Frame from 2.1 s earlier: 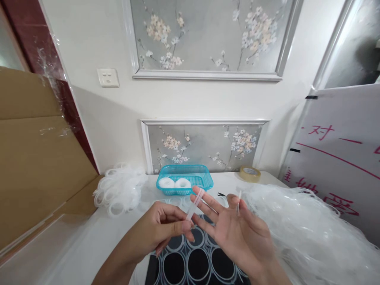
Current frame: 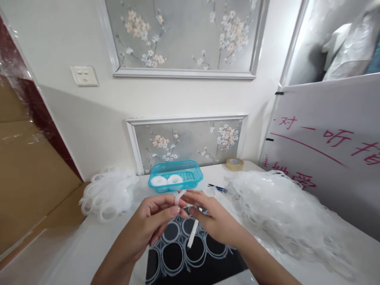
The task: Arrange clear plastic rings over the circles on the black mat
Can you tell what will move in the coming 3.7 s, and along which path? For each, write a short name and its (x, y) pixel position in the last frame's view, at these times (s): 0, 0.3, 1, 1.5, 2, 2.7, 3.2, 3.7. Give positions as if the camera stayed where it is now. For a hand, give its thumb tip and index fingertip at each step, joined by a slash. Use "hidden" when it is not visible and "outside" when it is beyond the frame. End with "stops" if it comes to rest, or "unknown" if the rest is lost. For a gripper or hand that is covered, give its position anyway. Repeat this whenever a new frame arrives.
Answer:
small stack of clear plastic rings: (180, 199) (195, 202) (205, 190) (205, 191) (189, 190) (184, 182) (180, 182) (185, 178)
left hand: (181, 205)/(188, 201) (197, 221)/(201, 231) unknown
right hand: (191, 209)/(178, 193) (192, 198)/(186, 186) (201, 181)/(202, 179) (202, 181)/(198, 177) (187, 179)/(183, 180) (180, 179)/(178, 177) (179, 186)/(174, 189) (186, 180)/(182, 174)

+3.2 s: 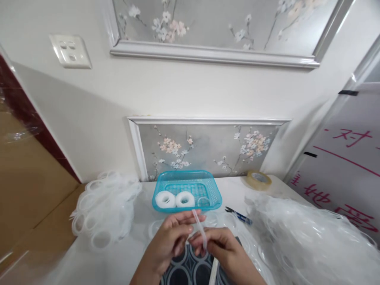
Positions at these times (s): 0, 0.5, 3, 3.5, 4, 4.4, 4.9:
long white tweezers: (214, 272) (214, 272) (214, 272) (214, 272) (214, 272) outside (220, 275)
small stack of clear plastic rings: (199, 228) (209, 231) (253, 230) (208, 184) (207, 195) (206, 205) (206, 205)
left hand: (194, 228)/(201, 213) (207, 244)/(205, 265) unknown
right hand: (200, 241)/(192, 244) (212, 235)/(204, 216) (255, 205)/(255, 213) (207, 181)/(205, 189) unknown

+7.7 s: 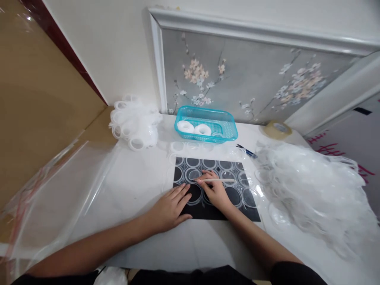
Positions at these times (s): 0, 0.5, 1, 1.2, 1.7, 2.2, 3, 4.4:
long white tweezers: (216, 180) (214, 181) (219, 169) (248, 169) (233, 175) (224, 196) (264, 179) (254, 179)
left hand: (192, 218)/(191, 195) (194, 215)/(193, 193) (191, 215)/(193, 193) (192, 212)/(194, 190) (211, 203)/(211, 194) (210, 202)/(212, 190) (214, 199)/(214, 196) (230, 206)/(228, 194)
right hand: (198, 181)/(194, 181) (197, 182)/(194, 181) (206, 166)/(200, 165) (226, 161)/(220, 158) (216, 177)/(211, 178) (215, 183)/(208, 182) (240, 177)/(237, 176) (236, 178)/(231, 180)

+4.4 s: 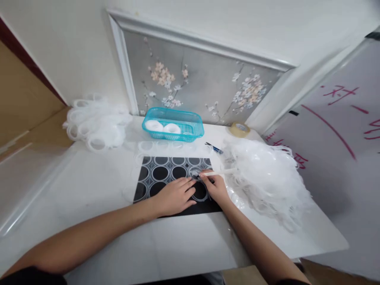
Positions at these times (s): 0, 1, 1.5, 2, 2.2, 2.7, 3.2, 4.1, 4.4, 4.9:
long white tweezers: (215, 173) (234, 166) (229, 172) (231, 176) (230, 174) (232, 174) (256, 152) (308, 142) (154, 168) (157, 166)
left hand: (195, 203)/(194, 191) (193, 200)/(197, 192) (210, 201)/(211, 187) (208, 201)/(210, 187) (208, 201)/(209, 187) (208, 201)/(209, 187) (205, 203)/(209, 190) (171, 219)/(176, 198) (151, 211)/(149, 192) (150, 214)/(150, 196)
right hand: (201, 174)/(197, 177) (224, 161)/(217, 163) (217, 173)/(212, 176) (219, 173)/(213, 173) (217, 174)/(212, 175) (217, 174)/(212, 174) (252, 151)/(243, 147) (264, 151)/(265, 153) (143, 175)/(143, 175) (142, 179)/(140, 180)

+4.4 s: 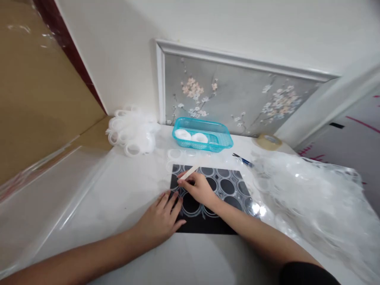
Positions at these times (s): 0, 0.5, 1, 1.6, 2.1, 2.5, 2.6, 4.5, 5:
long white tweezers: (188, 173) (190, 171) (181, 203) (215, 183) (214, 181) (201, 212) (197, 200) (236, 179) (236, 178)
left hand: (184, 219)/(181, 198) (184, 222)/(182, 203) (184, 224)/(182, 207) (190, 231)/(191, 203) stops
right hand: (178, 179)/(177, 179) (175, 183)/(173, 185) (178, 181)/(172, 182) (195, 186)/(193, 187) (194, 186)/(192, 188) (194, 193)/(187, 193) (200, 181)/(193, 180) (217, 179)/(213, 183) (218, 179)/(214, 183)

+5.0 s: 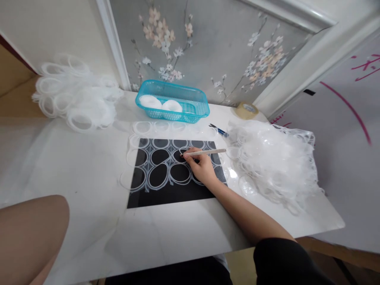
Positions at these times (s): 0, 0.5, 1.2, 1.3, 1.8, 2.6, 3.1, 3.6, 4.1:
long white tweezers: (205, 152) (206, 155) (204, 157) (203, 158) (201, 171) (254, 149) (223, 158) (220, 158) (203, 179)
right hand: (186, 154)/(182, 159) (185, 157)/(181, 160) (181, 162)/(177, 160) (181, 162)/(177, 161) (180, 168)/(176, 168) (227, 138)/(222, 137) (204, 156)/(200, 159) (201, 158)/(196, 160) (202, 161)/(196, 159)

